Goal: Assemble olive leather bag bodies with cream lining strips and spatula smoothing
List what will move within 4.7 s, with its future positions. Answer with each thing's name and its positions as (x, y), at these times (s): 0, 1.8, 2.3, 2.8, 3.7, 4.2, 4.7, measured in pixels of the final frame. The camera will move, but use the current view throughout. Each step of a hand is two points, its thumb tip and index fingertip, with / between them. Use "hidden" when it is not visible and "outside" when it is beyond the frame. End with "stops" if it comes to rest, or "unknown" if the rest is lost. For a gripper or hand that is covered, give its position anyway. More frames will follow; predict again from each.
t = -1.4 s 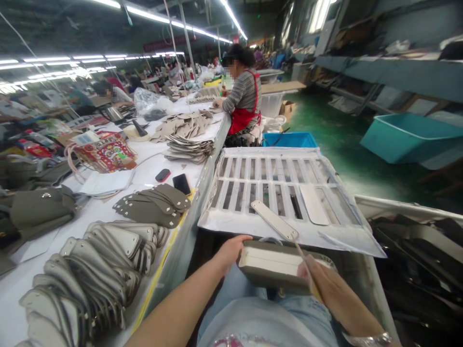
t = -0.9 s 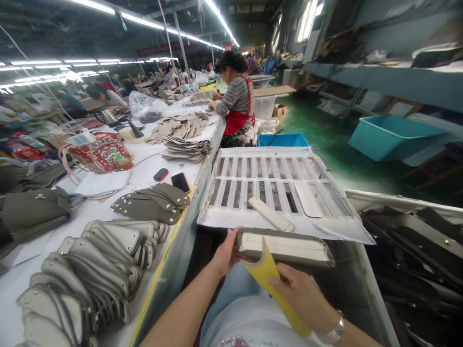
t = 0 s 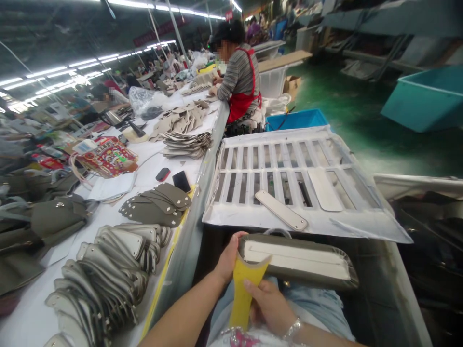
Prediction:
yellow plastic spatula: (245, 287) (394, 278) (363, 239) (381, 260) (377, 237) (373, 231) (369, 226)
left hand: (234, 236)/(247, 236) (246, 256)/(239, 236) (246, 263)/(238, 240) (240, 259)/(245, 233) unknown
right hand: (242, 278)/(241, 296) (391, 269)/(383, 272) (357, 235)/(356, 234) (368, 252)/(364, 259) (370, 227)/(388, 228) (351, 215)/(355, 217) (301, 228)/(298, 223)

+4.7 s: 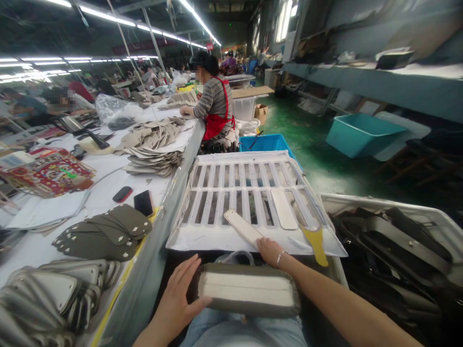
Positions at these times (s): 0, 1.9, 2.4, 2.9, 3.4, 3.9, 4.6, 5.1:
olive leather bag body: (246, 290) (242, 291) (249, 290) (246, 279) (252, 264) (250, 267) hidden hidden
olive studded base panel with cream backing: (245, 229) outside outside (243, 309) (242, 287) (240, 288) (247, 289) (240, 288)
left hand: (204, 294)/(199, 261) outside outside (193, 288)/(201, 279) (204, 280)/(203, 274) (204, 282)/(200, 279) (198, 276)/(191, 285) (196, 279)/(188, 288)
right hand: (261, 248)/(259, 243) (290, 305)/(291, 285) (285, 277)/(284, 268) (293, 306)/(287, 313) (296, 293)/(305, 306) (294, 290)/(303, 305) unknown

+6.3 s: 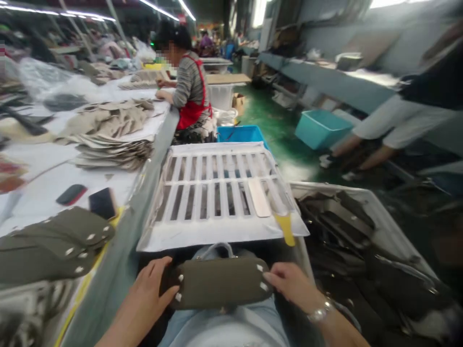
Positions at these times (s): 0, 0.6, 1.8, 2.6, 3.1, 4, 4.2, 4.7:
olive studded base panel with cream backing: (221, 282) (216, 286) (230, 283) (219, 284) (221, 282) (222, 283) (220, 285) (222, 279)
left hand: (174, 280)/(174, 261) (260, 302)/(259, 265) (199, 283)/(196, 272) (171, 286)/(162, 292) (169, 288)/(166, 278) (203, 310)/(207, 267) (217, 311)/(213, 264) (215, 304)/(211, 269)
right hand: (267, 275)/(277, 286) (270, 279)/(278, 289) (259, 270)/(264, 248) (179, 301)/(177, 267) (178, 304)/(179, 266) (244, 307)/(237, 264) (225, 320)/(224, 259) (227, 305)/(228, 262)

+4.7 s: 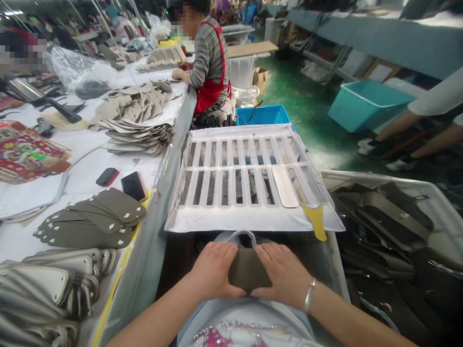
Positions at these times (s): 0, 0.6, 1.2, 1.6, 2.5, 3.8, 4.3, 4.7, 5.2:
left hand: (243, 293)/(237, 258) (243, 294)/(237, 261) (218, 261)/(222, 252) (208, 269)/(213, 248) (232, 270)/(234, 247) (279, 286)/(285, 257) (281, 294)/(284, 255) (283, 289)/(283, 259) (291, 294)/(290, 262)
right hand: (254, 294)/(254, 252) (244, 276)/(250, 257) (266, 258)/(266, 249) (214, 266)/(221, 252) (260, 290)/(252, 248) (286, 281)/(292, 292) (300, 276)/(314, 292) (303, 270)/(313, 288) (302, 271)/(313, 288)

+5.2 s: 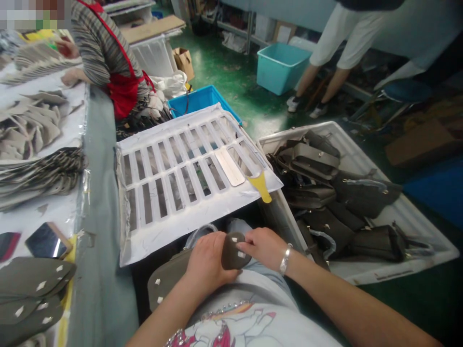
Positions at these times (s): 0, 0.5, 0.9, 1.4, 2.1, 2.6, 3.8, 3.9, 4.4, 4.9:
olive leather bag body: hidden hidden hidden (197, 242) (192, 242) (190, 253) (196, 289) (196, 289) (195, 290) (183, 297)
olive studded base panel with cream backing: (192, 269) (194, 270) (193, 273) (196, 266) (193, 261) (193, 269) (192, 271) (192, 273) (191, 271) (183, 280)
left hand: (235, 268)/(229, 241) (239, 264)/(232, 238) (241, 262)/(235, 239) (238, 268)/(238, 249) (232, 263)/(226, 241) (235, 266)/(231, 234) (147, 298)/(144, 278) (148, 300)/(144, 279) (148, 301)/(143, 280) (131, 303)/(143, 278)
right hand: (239, 244)/(250, 253) (240, 247)/(250, 252) (241, 246)/(255, 251) (240, 236)/(238, 232) (237, 232)/(229, 227) (240, 248)/(232, 232) (183, 265)/(185, 256) (185, 267)/(185, 252) (209, 272)/(199, 243) (159, 299)/(157, 269)

